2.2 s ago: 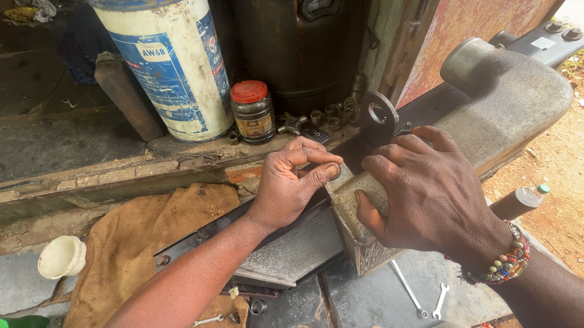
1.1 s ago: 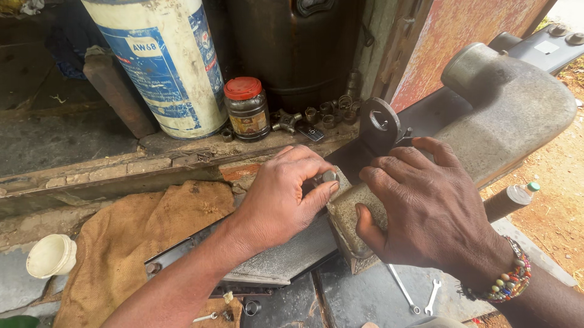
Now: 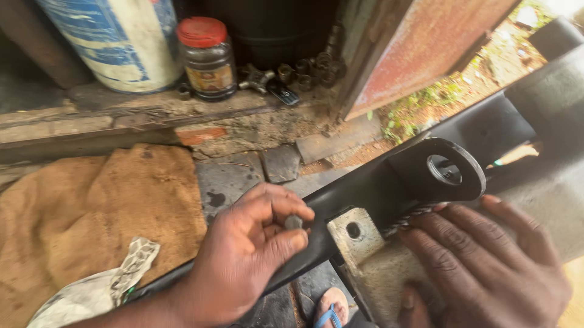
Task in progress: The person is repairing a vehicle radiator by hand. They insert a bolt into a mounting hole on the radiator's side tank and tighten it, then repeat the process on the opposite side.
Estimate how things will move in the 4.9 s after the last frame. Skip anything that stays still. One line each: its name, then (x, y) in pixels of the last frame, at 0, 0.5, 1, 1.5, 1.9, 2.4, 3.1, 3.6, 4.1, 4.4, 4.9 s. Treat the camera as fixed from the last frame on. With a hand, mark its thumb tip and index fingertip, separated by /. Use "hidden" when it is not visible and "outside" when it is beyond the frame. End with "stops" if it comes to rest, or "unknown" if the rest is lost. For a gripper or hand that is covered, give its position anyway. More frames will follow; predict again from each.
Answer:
hex bolt with washer: (293, 223) (286, 234) (287, 232) (323, 211) (355, 213) (356, 211) (353, 212) (360, 215) (357, 215) (362, 214) (362, 218)
grey metal radiator tank (intercooler): (511, 200) (519, 202) (527, 215) (551, 209) (542, 207) (551, 201) (526, 198) (524, 202) stops
left hand: (301, 240)/(308, 221) (295, 249)/(301, 226) (296, 249)/(303, 227) (324, 220)/(331, 197) (359, 221)/(360, 197) (359, 217)/(363, 198) (349, 224)/(348, 208) (356, 225)/(357, 218) (356, 236)/(350, 222) (355, 222)/(357, 216) (359, 233)/(354, 217)
right hand: (413, 271)/(415, 228) (423, 279)/(420, 236) (431, 317)/(432, 262) (453, 302)/(439, 255) (448, 295)/(431, 254) (451, 294)/(432, 244) (429, 292)/(412, 249) (429, 293)/(412, 248) (427, 291)/(411, 249) (429, 292)/(414, 249) (428, 296)/(413, 248)

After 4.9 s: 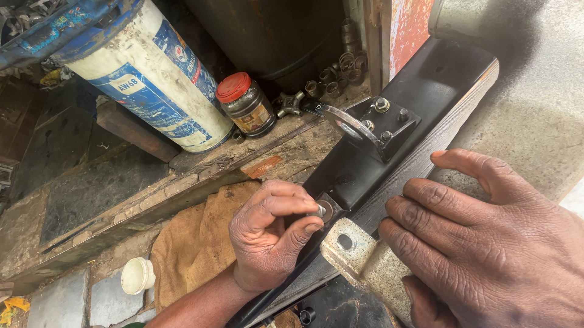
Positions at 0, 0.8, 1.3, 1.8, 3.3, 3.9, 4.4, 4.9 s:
hex bolt with washer: (320, 210) (320, 212) (322, 210) (327, 205) (288, 196) (295, 219) (294, 217) (296, 224)
grey metal radiator tank (intercooler): (502, 148) (500, 146) (501, 144) (525, 131) outside (556, 119) (551, 112) (545, 115)
left hand: (319, 225)/(313, 212) (313, 221)/(313, 214) (314, 225)/(312, 216) (325, 225)/(313, 201) (299, 208)/(298, 196) (319, 225)/(313, 215) (314, 225)/(313, 219) (316, 225)/(316, 219)
right hand: (423, 274)/(392, 227) (422, 273)/(391, 229) (423, 274)/(391, 227) (414, 272)/(378, 219) (483, 265)/(455, 230) (413, 242)/(383, 207) (423, 242)/(386, 206) (421, 240)/(382, 204)

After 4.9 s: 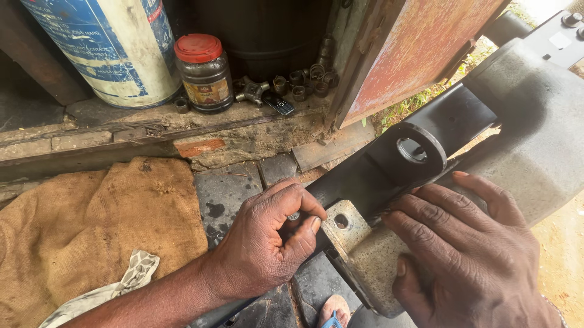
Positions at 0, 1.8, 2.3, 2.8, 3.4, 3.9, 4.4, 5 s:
grey metal radiator tank (intercooler): (488, 173) (364, 191) (355, 214) stops
small dark bolt with washer: hidden hidden outside (189, 306) hidden hidden outside outside
left hand: (318, 221)/(317, 216) (263, 162)/(268, 154) outside/(8, 299) (204, 301)/(190, 287) (104, 301)/(107, 292) outside outside outside
right hand: (417, 252)/(390, 214) (336, 191)/(335, 160) unknown

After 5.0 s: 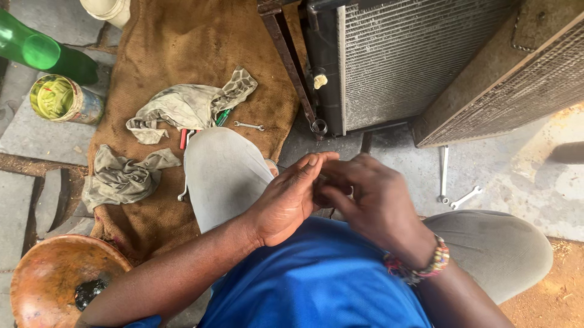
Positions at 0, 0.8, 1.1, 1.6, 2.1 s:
small dark bolt with washer: (362, 183) (361, 176) (352, 170) (355, 173) hidden
left hand: (310, 158)/(338, 159) (320, 169)/(335, 162) (329, 175)/(340, 169) (350, 188)/(355, 179) (384, 186)/(382, 166)
right hand: (328, 194)/(328, 168) (369, 176)/(366, 163) (363, 170)/(369, 157) (363, 172)/(358, 172) (408, 165)/(395, 177)

